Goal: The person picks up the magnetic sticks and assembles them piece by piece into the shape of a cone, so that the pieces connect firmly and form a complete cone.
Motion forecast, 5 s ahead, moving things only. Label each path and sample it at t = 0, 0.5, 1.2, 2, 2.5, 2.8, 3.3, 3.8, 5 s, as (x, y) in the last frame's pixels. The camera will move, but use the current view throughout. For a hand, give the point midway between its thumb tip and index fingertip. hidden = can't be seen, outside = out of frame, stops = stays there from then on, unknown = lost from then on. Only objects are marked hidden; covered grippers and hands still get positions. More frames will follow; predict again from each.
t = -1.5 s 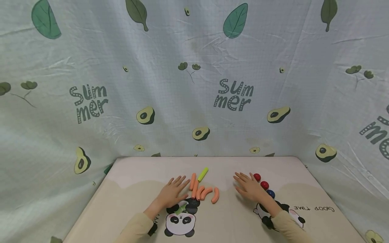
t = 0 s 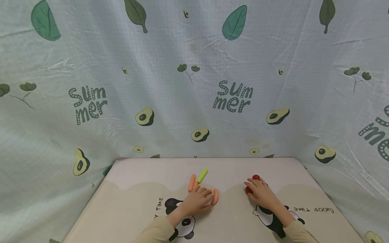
curved orange magnetic stick: (216, 196) (216, 196) (217, 195) (218, 197) (219, 200) (219, 202) (218, 203) stops
right hand: (244, 188) (244, 187) (243, 187) (244, 188) (244, 189) (244, 190) (244, 190) (244, 191) (238, 194)

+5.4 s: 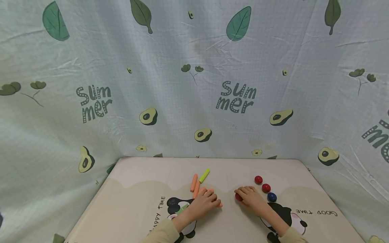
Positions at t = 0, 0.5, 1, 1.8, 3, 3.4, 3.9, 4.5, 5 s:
red magnetic ball: (239, 196) (235, 196) (230, 199) (228, 201) (223, 207) (216, 212) (206, 214) stops
left hand: (216, 205) (216, 204) (216, 203) (217, 204) (215, 208) (207, 213) (198, 216) stops
right hand: (234, 197) (230, 197) (226, 200) (224, 202) (221, 199) (221, 195) (212, 192) (207, 192) (208, 193)

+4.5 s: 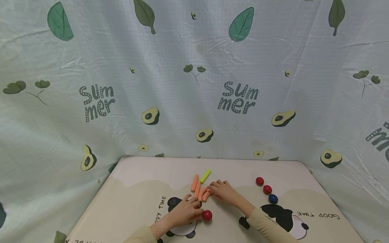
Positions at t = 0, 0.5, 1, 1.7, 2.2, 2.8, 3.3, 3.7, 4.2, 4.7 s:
curved orange magnetic stick: (207, 195) (207, 195) (220, 198) (218, 200) (222, 199) (228, 197) (231, 199) (231, 201) (230, 204) (231, 209)
red magnetic ball: (207, 215) (208, 216) (211, 216) (216, 216) (221, 215) stops
left hand: (199, 216) (200, 217) (203, 217) (209, 216) (213, 214) (216, 212) (215, 210) (216, 209) (218, 214) (219, 213)
right hand: (208, 192) (209, 194) (220, 194) (217, 198) (221, 196) (227, 196) (229, 200) (229, 202) (228, 205) (228, 208)

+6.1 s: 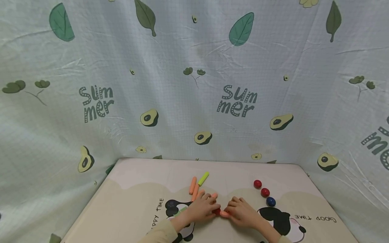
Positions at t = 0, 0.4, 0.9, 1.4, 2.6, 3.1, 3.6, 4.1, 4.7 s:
right hand: (223, 215) (222, 216) (221, 217) (225, 213) (245, 189) (253, 181) stops

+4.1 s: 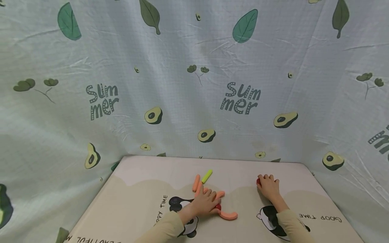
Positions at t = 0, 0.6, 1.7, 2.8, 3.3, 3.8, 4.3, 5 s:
red magnetic ball: (259, 182) (259, 182) (258, 181) (249, 185) (244, 188) (240, 190) (236, 192) (233, 192)
right hand: (256, 180) (256, 180) (255, 181) (245, 186) (240, 188) (235, 190) (232, 192) (228, 192)

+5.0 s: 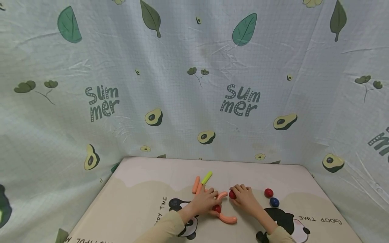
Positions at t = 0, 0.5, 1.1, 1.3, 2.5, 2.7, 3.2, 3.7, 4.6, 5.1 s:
curved orange magnetic stick: (228, 220) (227, 220) (223, 216) stops
red magnetic ball: (217, 209) (217, 209) (217, 205) (216, 204) (216, 198) stops
left hand: (218, 210) (219, 208) (217, 201) (216, 201) (215, 202) (216, 206) (215, 211) stops
right hand: (228, 195) (228, 195) (230, 197) (230, 197) (232, 199) (233, 199) (238, 195) (248, 191) (261, 188) (262, 189)

